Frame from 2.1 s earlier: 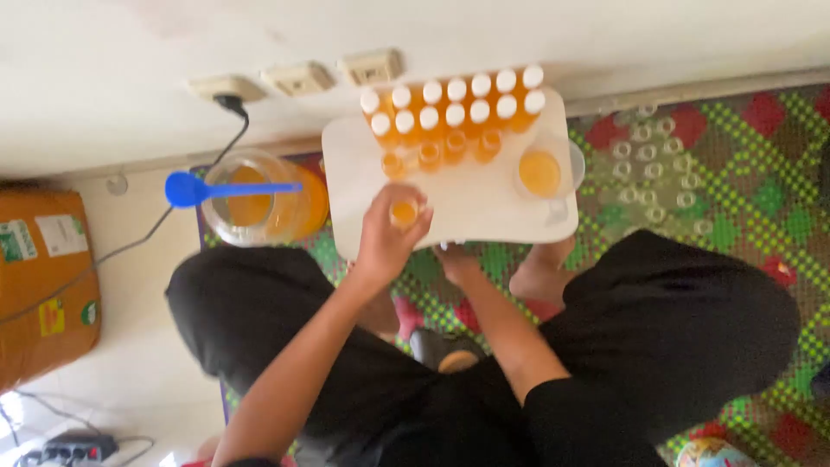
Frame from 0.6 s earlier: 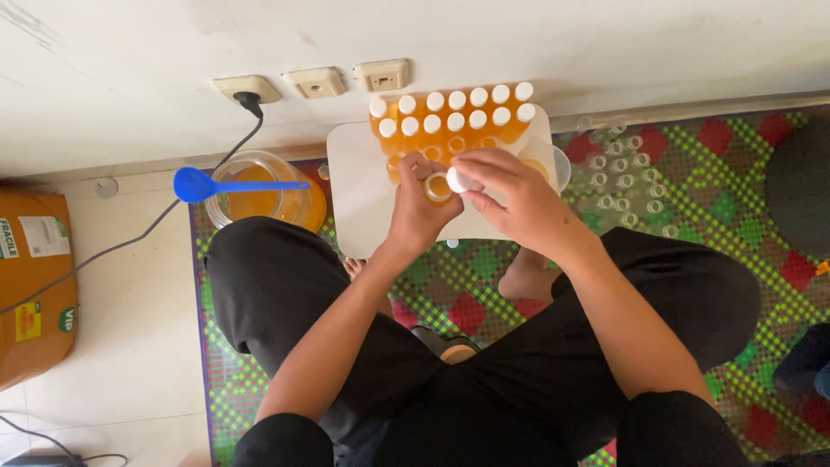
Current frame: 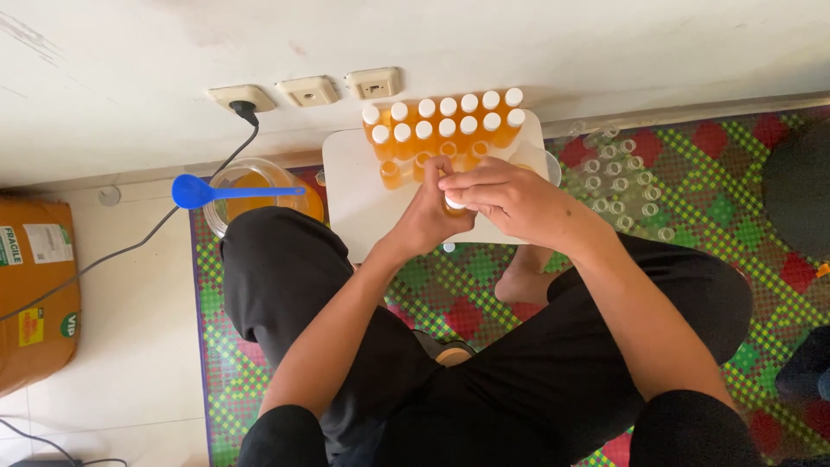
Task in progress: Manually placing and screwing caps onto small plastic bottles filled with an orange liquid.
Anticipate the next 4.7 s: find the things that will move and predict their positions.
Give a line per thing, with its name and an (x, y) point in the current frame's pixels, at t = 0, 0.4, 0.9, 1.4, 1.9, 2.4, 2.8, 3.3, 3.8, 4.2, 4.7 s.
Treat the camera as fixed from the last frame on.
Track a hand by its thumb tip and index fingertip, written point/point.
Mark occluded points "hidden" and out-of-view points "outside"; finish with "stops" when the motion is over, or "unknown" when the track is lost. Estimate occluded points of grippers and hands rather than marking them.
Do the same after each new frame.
small bottle of orange liquid: (454, 206) (451, 200) (436, 202) (439, 200) (431, 196) stops
small bottle of orange liquid: (390, 174) (390, 174) (390, 174) (390, 174) (390, 174) (390, 174) (382, 172) (378, 173) (405, 180) (413, 194) (396, 185)
white bottle cap: (455, 200) (455, 189) (437, 193) (439, 192) (431, 183) stops
white bottle cap: hidden hidden hidden hidden hidden hidden hidden (418, 283) (413, 165) (414, 184) (398, 175)
left hand: (468, 212)/(451, 177) (474, 211)/(453, 169) (454, 205)/(428, 183) (441, 238)/(417, 198) (390, 218)/(375, 215) (401, 198)/(371, 170) (391, 190)/(377, 169) (388, 180)/(370, 160) (422, 192)/(412, 155) (429, 204)/(436, 164) (416, 197)/(405, 163)
right hand: (461, 202)/(455, 198) (459, 213)/(436, 174) (424, 209)/(431, 188) (434, 205)/(436, 187) (428, 228)/(438, 210) (440, 306)/(446, 302) (425, 300)/(428, 300) (418, 289)/(412, 288) (420, 176)/(406, 153) (420, 186)/(415, 181) (401, 192)/(396, 173)

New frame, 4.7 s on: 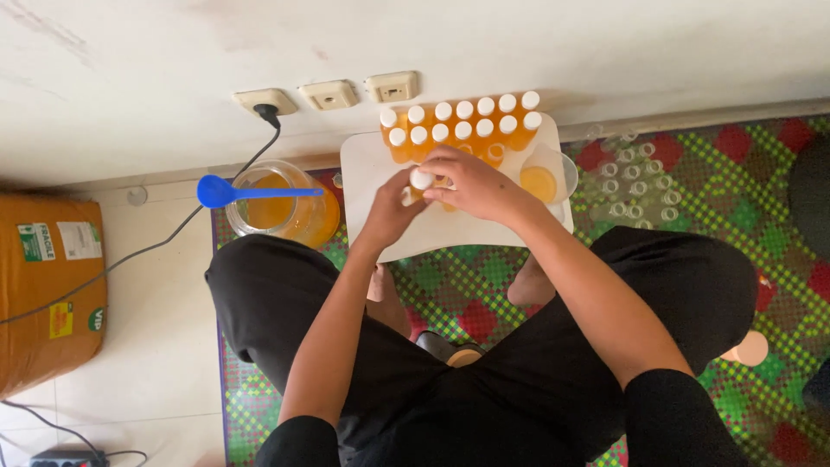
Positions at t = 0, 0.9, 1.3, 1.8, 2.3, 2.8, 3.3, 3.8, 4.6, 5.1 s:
small bottle of orange liquid: (419, 188) (402, 176) (397, 170) stops
small bottle of orange liquid: hidden (444, 156) (436, 159) (418, 182) (410, 194) (423, 207) (418, 202) (417, 177) (454, 188) (451, 193)
white bottle cap: (423, 178) (401, 169) (395, 163) stops
left hand: (438, 200)/(428, 166) (415, 179)/(396, 158) (423, 194)/(380, 155) (432, 198)/(417, 164) (430, 205)/(415, 175) (436, 216)/(428, 184) (432, 211)/(425, 179) (436, 189)/(422, 160) (467, 209)/(470, 174) (455, 218)/(468, 195)
right hand: (424, 195)/(419, 177) (447, 174)/(439, 166) (439, 168)/(438, 156) (415, 187)/(415, 162) (439, 300)/(445, 298) (421, 284)/(421, 280) (426, 289)/(421, 283) (439, 245)/(442, 239) (458, 182)/(445, 167) (460, 197)/(454, 181)

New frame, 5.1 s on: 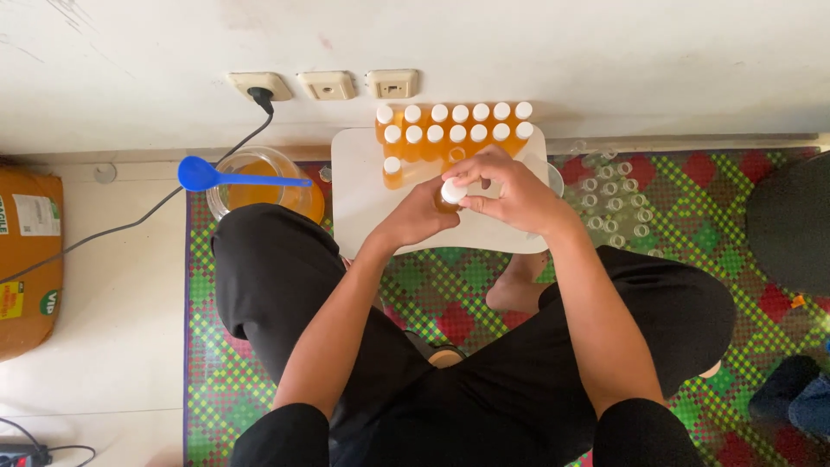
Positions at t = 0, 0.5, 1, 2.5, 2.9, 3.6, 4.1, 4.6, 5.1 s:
small bottle of orange liquid: (449, 198) (427, 184) (419, 170) (411, 169) (410, 160) stops
small bottle of orange liquid: (455, 157) (455, 157) (455, 157) (455, 157) (455, 157) (455, 157) (451, 150) (459, 147) (467, 143)
white bottle cap: (454, 191) (429, 173) (422, 160) (413, 161) (411, 153) stops
left hand: (453, 224)/(467, 202) (441, 203)/(438, 168) (409, 199)/(397, 174) (403, 193)/(397, 180) (414, 178)/(416, 166) (447, 174)/(454, 152) (449, 172)/(457, 151) (450, 168)/(456, 156) (465, 157)/(471, 137)
right hand: (459, 204)/(455, 187) (429, 194)/(423, 158) (423, 172)/(414, 151) (410, 178)/(411, 151) (427, 267)/(426, 270) (445, 256)/(440, 243) (458, 266)/(455, 257) (462, 283)/(463, 278) (463, 284)/(458, 281)

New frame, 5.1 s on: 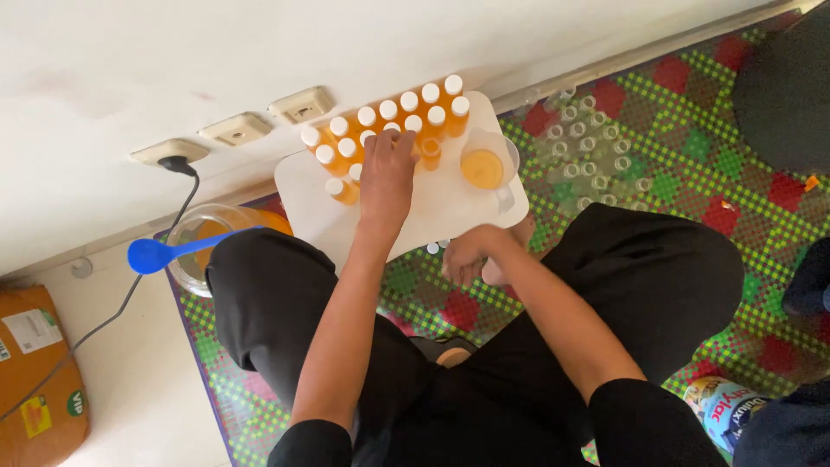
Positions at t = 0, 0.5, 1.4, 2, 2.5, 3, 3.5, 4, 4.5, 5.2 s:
small bottle of orange liquid: (407, 149) (407, 187) (387, 211) (389, 224) (404, 205) (407, 165) (399, 168) stops
small bottle of orange liquid: (431, 153) (431, 153) (431, 153) (431, 153) (431, 153) hidden hidden hidden (431, 155) (435, 182)
white bottle cap: hidden (438, 180) (397, 189) (389, 212) (404, 194) (409, 156) (400, 157) (394, 162) stops
left hand: (412, 161)/(410, 141) (418, 201)/(416, 170) (405, 227)/(383, 186) (409, 235)/(405, 187) (427, 223)/(416, 183) (420, 191)/(391, 144) (402, 201)/(391, 177) (406, 210)/(399, 188) (407, 209)/(401, 187) (443, 205)/(430, 162)
right hand: (455, 284)/(450, 280) (441, 175)/(432, 187) (408, 199)/(384, 169) (402, 216)/(380, 214) (411, 214)/(436, 212) (396, 170)/(401, 146) (394, 169)/(406, 156) (400, 142)/(426, 135) (432, 156)/(439, 150) (428, 193)/(452, 178)

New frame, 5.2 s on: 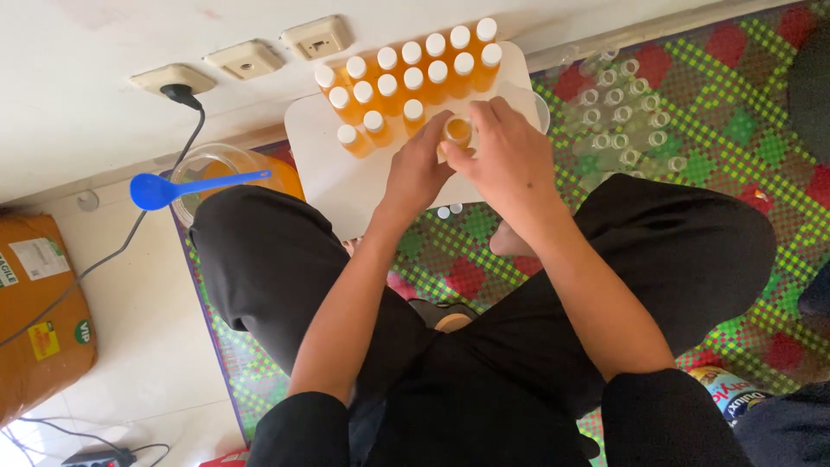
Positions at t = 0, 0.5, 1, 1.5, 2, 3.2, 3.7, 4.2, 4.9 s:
small bottle of orange liquid: (456, 134) (402, 119) (380, 117) (398, 126) (418, 147) (438, 170) (379, 151) (296, 176) (209, 229)
white bottle cap: (455, 208) (455, 208) hidden hidden hidden (440, 164) (379, 135) (295, 158) (214, 215)
clear plastic measuring cup: (528, 114) (528, 114) (528, 114) (528, 114) (528, 114) (528, 114) (518, 126) (478, 134) (311, 173)
left hand: (462, 161)/(454, 112) (426, 138)/(398, 99) (407, 139)/(387, 98) (419, 148)/(404, 105) (440, 166)/(411, 125) (463, 193)/(461, 158) (410, 157)/(400, 133) (332, 169)/(314, 150) (248, 208)/(215, 192)
right hand: (449, 144)/(477, 129) (451, 267)/(454, 257) (443, 240)/(443, 228) (445, 260)/(454, 252) (445, 227)/(459, 222) (426, 184)/(441, 169) (539, 138)/(541, 134) (507, 130)/(515, 137) (332, 180)/(340, 176)

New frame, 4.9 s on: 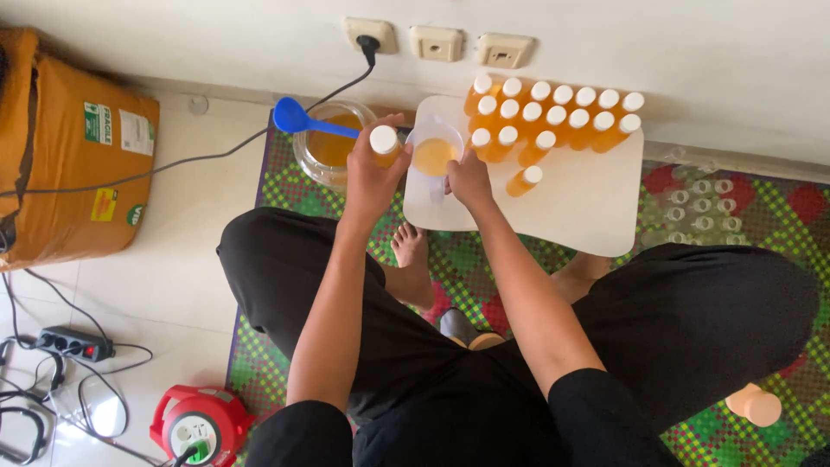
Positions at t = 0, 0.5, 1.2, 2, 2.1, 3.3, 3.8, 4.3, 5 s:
small bottle of orange liquid: (501, 145) (501, 145) (501, 145) (501, 145) (501, 145) (501, 145) (506, 144) (511, 143) (672, 158)
small bottle of orange liquid: (537, 148) (537, 148) (537, 148) (537, 148) (537, 148) (537, 148) (537, 148) (548, 151) (691, 163)
small bottle of orange liquid: (385, 147) (467, 137) (644, 188) (673, 162) (672, 161) (660, 158) stops
white bottle cap: (507, 135) (507, 135) (507, 135) (507, 135) (507, 135) (507, 135) hidden hidden (685, 153)
white bottle cap: (546, 139) (546, 139) (546, 139) (546, 139) (546, 139) (546, 139) (546, 139) (614, 146) (710, 157)
white bottle cap: (384, 139) (470, 128) (650, 174) (681, 159) (676, 160) (657, 156) (669, 155) stops
left hand: (411, 146)/(394, 121) (485, 144)/(463, 120) (532, 200)/(543, 168) (652, 168)/(662, 158) (643, 158)/(652, 155) (667, 150)/(666, 154) (517, 143)/(525, 129) (489, 159)/(510, 146) (664, 168)/(666, 152)
right hand: (449, 164)/(453, 164) (496, 155)/(495, 169) (636, 187)/(647, 176) (667, 163)/(678, 154) (665, 154)/(676, 157) (648, 159)/(658, 153) (560, 152)/(561, 141) (548, 178)/(541, 143) (690, 165)/(698, 163)

